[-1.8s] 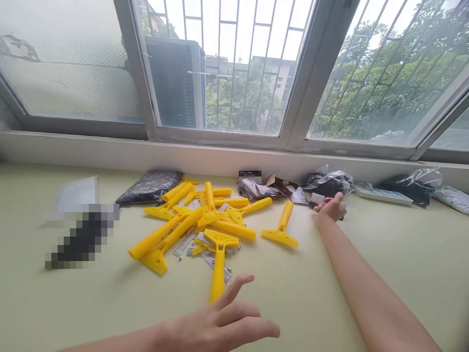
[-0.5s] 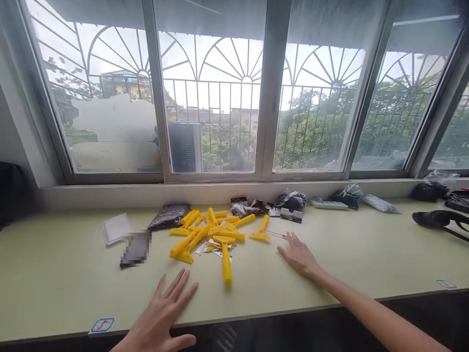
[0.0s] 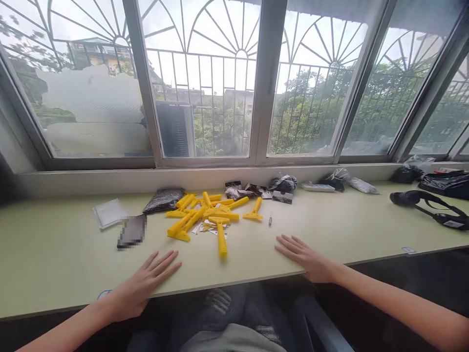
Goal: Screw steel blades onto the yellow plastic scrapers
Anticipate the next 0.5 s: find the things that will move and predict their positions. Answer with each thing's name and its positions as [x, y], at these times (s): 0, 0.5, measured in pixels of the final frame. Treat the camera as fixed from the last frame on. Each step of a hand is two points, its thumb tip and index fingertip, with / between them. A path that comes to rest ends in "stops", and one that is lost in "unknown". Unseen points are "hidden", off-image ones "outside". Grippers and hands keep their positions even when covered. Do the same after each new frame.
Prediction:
right hand: [306, 277]/[281, 251] [309, 267]/[282, 253]

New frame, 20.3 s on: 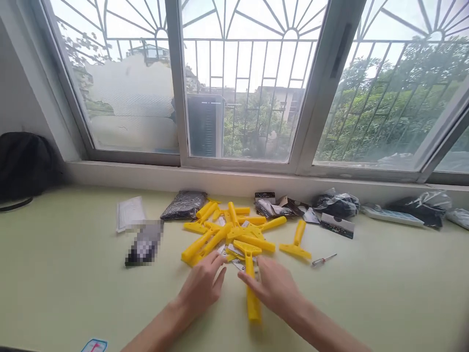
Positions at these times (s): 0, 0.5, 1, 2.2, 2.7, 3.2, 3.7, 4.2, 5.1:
yellow plastic scraper handle: [251, 277] [268, 253] [279, 258] [258, 248] [276, 274] [272, 286] [275, 284] [278, 293] [274, 275]
steel blade: hidden [246, 243] [244, 245] [231, 243] [234, 241] [237, 243] [242, 245] [255, 275] [255, 273]
left hand: [224, 267]/[230, 266] [239, 254]/[246, 241] [240, 248]/[242, 246] [237, 241]/[235, 240] [234, 241]/[231, 246] [238, 247]/[236, 256] [245, 253]/[242, 252] [244, 267]/[244, 275] [246, 269]/[249, 269]
right hand: [246, 271]/[257, 275] [257, 243]/[262, 249] [271, 236]/[269, 245] [263, 247]/[268, 251] [261, 257]/[259, 256] [257, 270]/[259, 275] [257, 264]/[260, 268] [259, 273]/[259, 271] [263, 279]/[255, 268]

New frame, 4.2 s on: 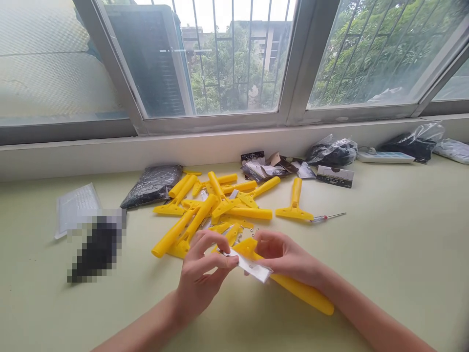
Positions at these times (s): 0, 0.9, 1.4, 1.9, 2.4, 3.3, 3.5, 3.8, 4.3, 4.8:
yellow plastic scraper handle: [282, 280] [272, 253] [271, 255] [270, 258] [271, 260] [279, 262] [278, 269] [276, 272] [262, 277] [245, 276]
steel blade: [249, 266] [249, 260] [249, 264] [251, 270] [253, 273] [255, 258] [254, 266] [248, 269] [227, 266] [205, 269]
yellow plastic clamp plate: [233, 235] [233, 235] [233, 235] [233, 235] [233, 235] [233, 235] [233, 235] [233, 235] [233, 235] [222, 239]
left hand: [233, 257]/[234, 269] [236, 259]/[240, 261] [233, 261]/[234, 266] [234, 263]/[234, 274] [236, 265]/[233, 277] [241, 274]/[249, 267] [244, 287]/[257, 284] [249, 288]/[248, 295] [236, 265]/[239, 276] [218, 264]/[221, 274]
right hand: [254, 263]/[254, 256] [260, 263]/[249, 253] [262, 263]/[251, 254] [261, 268]/[250, 258] [261, 269]/[251, 261] [259, 264]/[268, 274] [255, 277]/[271, 285] [250, 280]/[275, 286] [252, 240]/[253, 244] [228, 243]/[230, 246]

